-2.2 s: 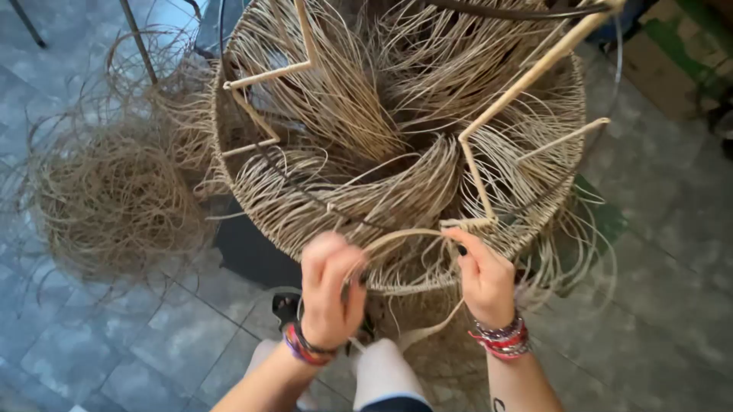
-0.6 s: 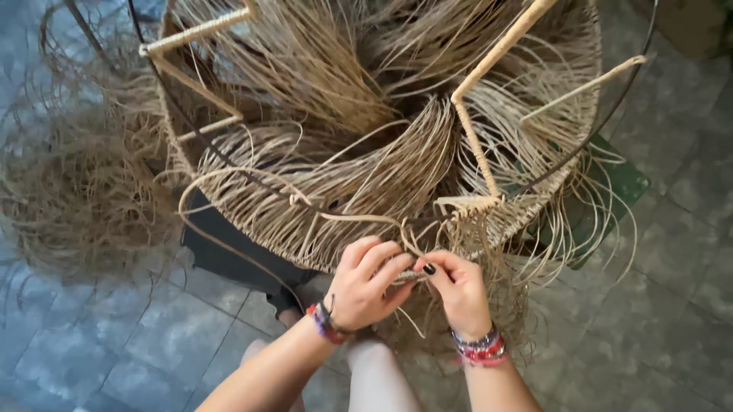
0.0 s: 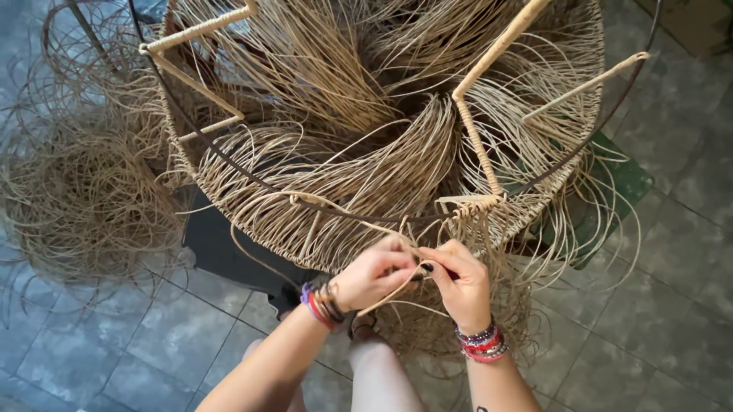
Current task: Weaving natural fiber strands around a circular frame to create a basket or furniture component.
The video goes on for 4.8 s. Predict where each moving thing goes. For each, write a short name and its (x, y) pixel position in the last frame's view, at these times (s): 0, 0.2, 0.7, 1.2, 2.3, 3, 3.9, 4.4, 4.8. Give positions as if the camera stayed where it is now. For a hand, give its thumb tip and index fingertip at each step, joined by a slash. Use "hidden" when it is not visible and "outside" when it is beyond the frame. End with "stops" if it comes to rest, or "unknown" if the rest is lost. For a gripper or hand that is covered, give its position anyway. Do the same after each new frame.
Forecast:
tan fiber strand: (403, 239) (403, 244) (403, 252) (402, 251) (399, 253) (398, 252) (403, 255) (407, 234) (397, 226)
left hand: (417, 271)/(416, 277) (428, 299)/(433, 307) (420, 337)/(418, 346) (425, 316)/(421, 324) (419, 336)/(406, 329) (418, 304)/(425, 310) (402, 291)/(399, 253) (385, 190)/(396, 190) (372, 153)/(384, 174)
right hand: (426, 259)/(419, 249) (429, 260)/(418, 250) (432, 255)/(414, 250) (427, 256)/(414, 249) (424, 265)/(409, 253) (425, 262)/(412, 253) (424, 266)/(418, 266) (416, 261)/(413, 264) (409, 272)/(409, 276)

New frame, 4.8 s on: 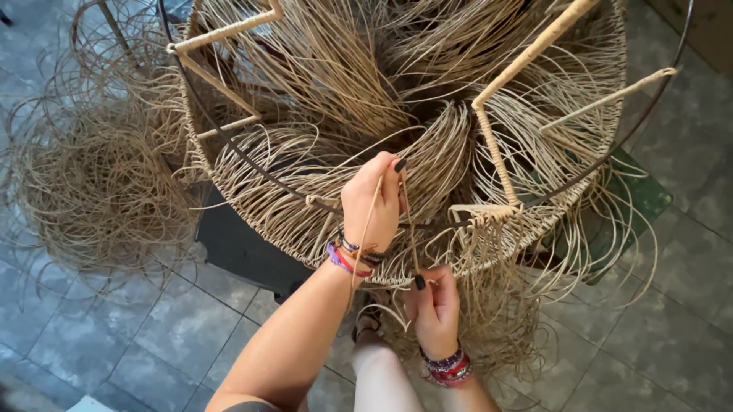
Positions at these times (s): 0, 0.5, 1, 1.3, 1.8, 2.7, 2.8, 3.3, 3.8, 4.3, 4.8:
tan fiber strand: (412, 235) (411, 245) (407, 246) (410, 242) (409, 249) (411, 233) (418, 231) (464, 240) hidden hidden hidden
left hand: (392, 161)/(402, 182) (365, 278)/(383, 268) (364, 157)/(376, 187) (360, 137)/(374, 170) (396, 345)/(413, 335) (412, 244)/(418, 251) (421, 242)/(431, 252) (464, 252)/(483, 265) (290, 284)/(287, 259) outside (27, 119)/(28, 113)
right hand: (422, 281)/(421, 285) (408, 290)/(393, 256) (417, 273)/(426, 304) (419, 279)/(420, 312) (409, 289)/(394, 288) (462, 234)/(456, 205) (484, 239)/(494, 199) (492, 285)/(502, 250) (297, 343)/(278, 300) outside (98, 104)/(96, 80)

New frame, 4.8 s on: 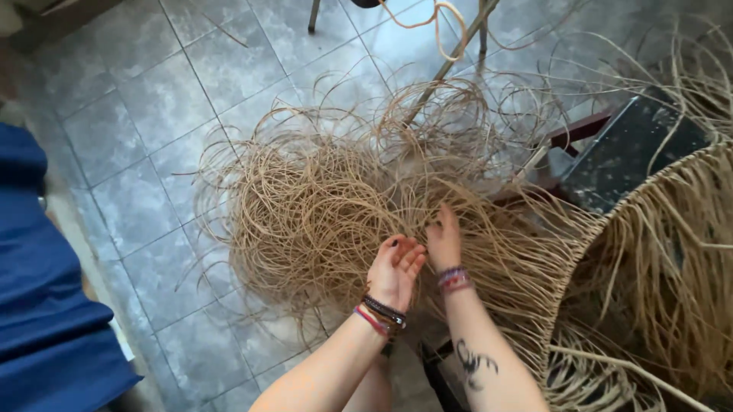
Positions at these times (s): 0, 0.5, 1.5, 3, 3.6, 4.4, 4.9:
tan fiber strand: hidden (456, 237) outside hidden outside hidden hidden
left hand: (397, 245)/(401, 239) (431, 269)/(444, 291) outside unknown
right hand: (431, 227)/(441, 203) (454, 296)/(446, 285) outside outside outside unknown

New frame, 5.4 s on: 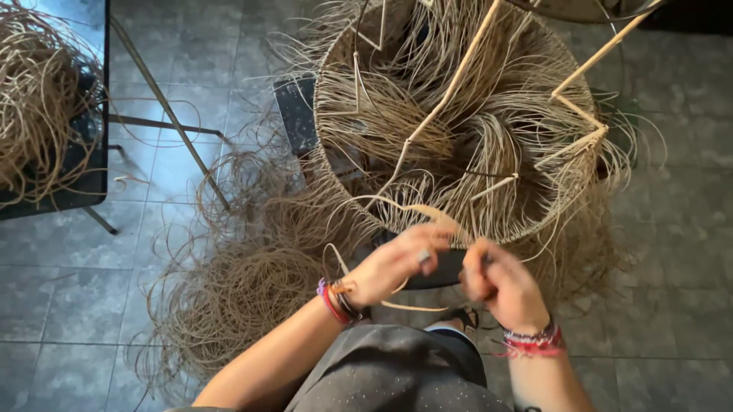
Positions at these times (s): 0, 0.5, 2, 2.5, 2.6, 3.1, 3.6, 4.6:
tan fiber strand: (429, 213) (449, 200) (475, 214) (506, 209) (454, 223) (445, 217) (428, 249) (469, 262)
left hand: (424, 258)/(435, 273) (423, 263)/(433, 286) (438, 257)/(451, 260) (433, 280)/(445, 289) (421, 232)/(440, 240) (414, 222)/(413, 186) (414, 213)/(426, 198) (435, 249)/(431, 254)
right hand: (483, 271)/(469, 272) (496, 245)/(483, 265) (468, 257)/(453, 260) (487, 221)/(481, 249) (458, 252)/(450, 264) (466, 245)/(452, 252) (445, 273)/(430, 271) (505, 279)/(492, 269)

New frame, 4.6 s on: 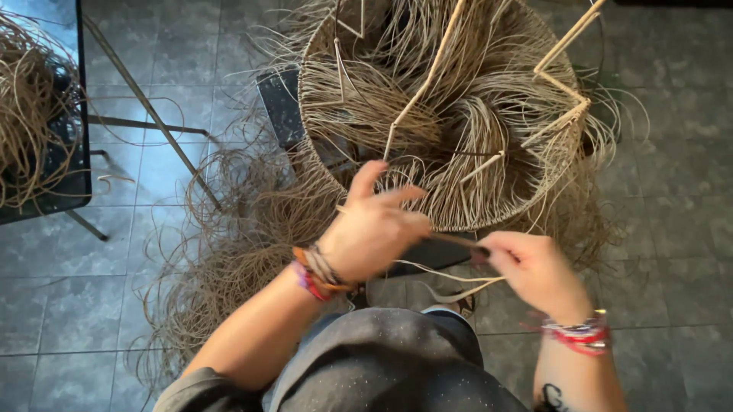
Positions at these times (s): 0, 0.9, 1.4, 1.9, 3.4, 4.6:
tan fiber strand: (456, 240) (455, 235) (460, 233) (458, 218) (426, 222) (425, 223)
left hand: (420, 229)/(418, 234) (408, 249)/(411, 182) (402, 240)/(405, 209) (368, 234)/(370, 217) (404, 229)/(402, 227) (343, 216)/(343, 220)
right hand: (492, 254)/(478, 246) (503, 240)/(492, 252) (507, 245)/(498, 251) (531, 238)/(524, 245) (441, 225)/(437, 218) (484, 230)/(476, 232)

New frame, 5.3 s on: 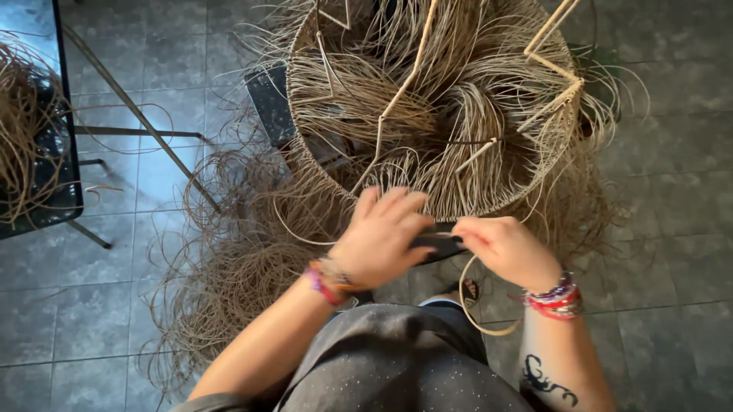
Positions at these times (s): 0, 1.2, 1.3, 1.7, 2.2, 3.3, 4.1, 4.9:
tan fiber strand: (442, 235) (629, 191) (632, 185) (614, 156) (528, 109) (555, 119) (543, 131) (543, 136)
left hand: (429, 253)/(429, 221) (613, 195)/(608, 206) (617, 188)/(614, 203) (595, 169)/(598, 166) (546, 138)/(546, 123) (547, 113)/(544, 117) (539, 152)/(537, 138) (564, 142)/(567, 150)
right hand: (465, 237)/(447, 229) (656, 192)/(651, 197) (658, 186)/(654, 194) (642, 150)/(627, 152) (547, 104)/(539, 100) (563, 126)/(561, 119) (562, 130)/(555, 132) (556, 132)/(549, 134)

